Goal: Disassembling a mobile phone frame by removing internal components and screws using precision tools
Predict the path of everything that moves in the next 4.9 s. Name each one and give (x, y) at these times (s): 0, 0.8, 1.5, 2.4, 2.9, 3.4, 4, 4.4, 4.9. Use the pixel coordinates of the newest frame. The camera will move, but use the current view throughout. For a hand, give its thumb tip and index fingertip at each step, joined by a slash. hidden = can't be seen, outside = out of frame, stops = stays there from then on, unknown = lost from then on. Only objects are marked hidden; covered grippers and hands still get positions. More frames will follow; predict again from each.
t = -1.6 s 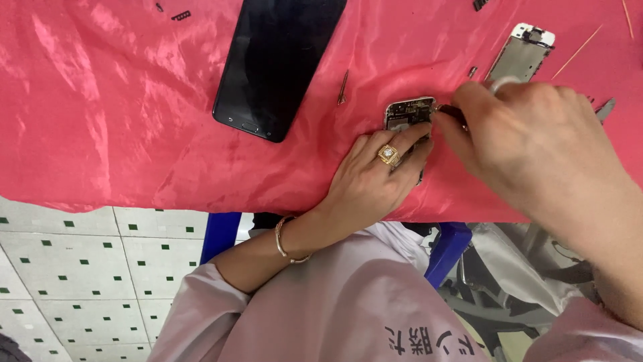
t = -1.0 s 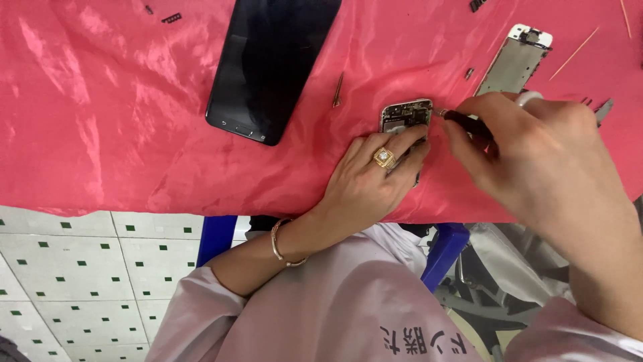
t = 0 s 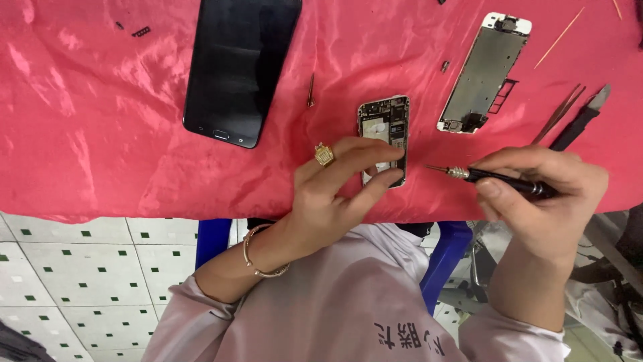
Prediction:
opened phone frame with exposed circuitry: (383, 142) (383, 142) (383, 142) (382, 149) (388, 183) (419, 212) (413, 206) (409, 206) (409, 202)
black precision screwdriver: (494, 179) (471, 181) (466, 174) (440, 170) (460, 191) (503, 266) (483, 257) (476, 255) (472, 252)
left hand: (397, 173)/(395, 153) (406, 176)/(414, 158) (415, 159)/(411, 129) (379, 139)/(371, 111) (402, 173)/(405, 135) (445, 215)/(444, 168) (423, 203)/(447, 170) (419, 199)/(442, 172) (421, 192)/(442, 170)
right hand: (478, 179)/(481, 163) (454, 188)/(458, 170) (451, 181)/(459, 163) (429, 166)/(434, 154) (446, 184)/(453, 172) (484, 246)/(504, 246) (468, 240)/(484, 233) (464, 239)/(478, 233) (462, 232)/(470, 229)

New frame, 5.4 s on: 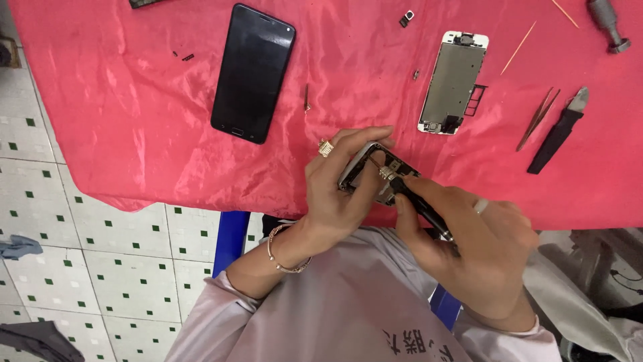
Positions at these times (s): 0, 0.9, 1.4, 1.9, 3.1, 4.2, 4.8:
opened phone frame with exposed circuitry: (379, 176) (371, 179) (369, 183) (369, 181) (371, 180) (370, 179) (369, 139)
black precision screwdriver: (415, 201) (409, 204) (409, 210) (414, 210) (417, 197) (428, 201) (490, 180)
left hand: (368, 157)/(385, 131) (370, 156)/(380, 133) (366, 159)/(379, 140) (366, 159)/(380, 141) (372, 158)/(390, 138) (375, 157)/(392, 137) (383, 108)/(385, 85)
right hand: (404, 187)/(414, 179) (395, 195)/(407, 184) (389, 204)/(412, 190) (395, 195)/(409, 183) (399, 189)/(424, 187) (411, 188)/(426, 185) (470, 169)/(484, 165)

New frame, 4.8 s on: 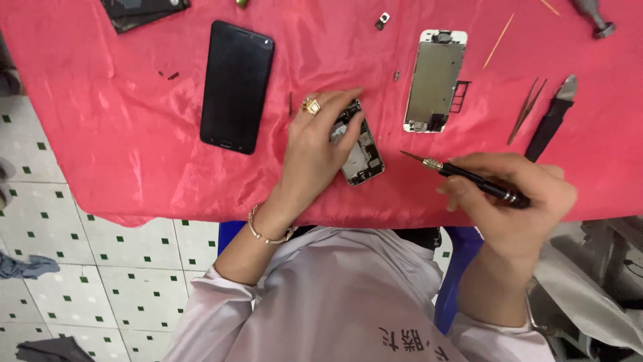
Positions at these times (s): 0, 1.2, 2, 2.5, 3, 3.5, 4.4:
black precision screwdriver: (468, 178) (502, 108) (499, 155) (475, 197) (477, 218) (477, 223) (472, 217)
left hand: (361, 112)/(360, 90) (454, 49)/(457, 40) (435, 111)/(451, 91) (402, 169)/(414, 159) (402, 191)/(410, 183) (403, 196)/(413, 190) (409, 199)/(419, 195)
right hand: (448, 168)/(461, 164) (486, 98)/(496, 93) (475, 146)/(490, 137) (450, 192)/(467, 181) (447, 212)/(469, 202) (437, 214)/(469, 206) (458, 207)/(459, 198)

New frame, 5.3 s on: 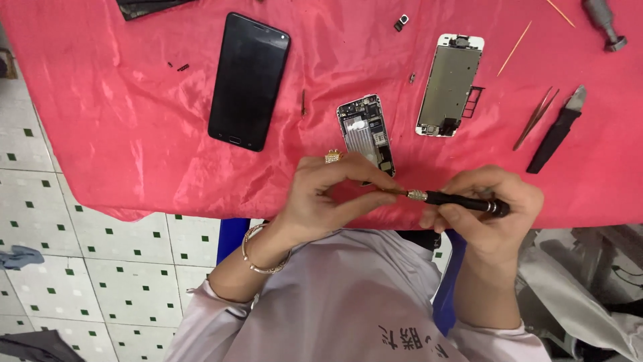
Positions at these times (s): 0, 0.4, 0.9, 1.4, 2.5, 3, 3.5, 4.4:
black precision screwdriver: (452, 200) (452, 167) (402, 134) (394, 124) (382, 108) (410, 118) (426, 129) (435, 157)
left hand: (393, 197)/(394, 185) (375, 166)/(378, 161) (383, 175)/(374, 121) (373, 162)/(369, 110) (372, 164)/(361, 106) (372, 165)/(376, 129) (370, 178)/(377, 159) (308, 189)/(314, 171)
right hand: (441, 200)/(450, 190) (435, 159)/(446, 155) (390, 127)/(400, 119) (382, 117)/(390, 111) (364, 100)/(381, 96) (395, 110)/(404, 108) (414, 120)/(420, 121) (432, 148)/(437, 144)

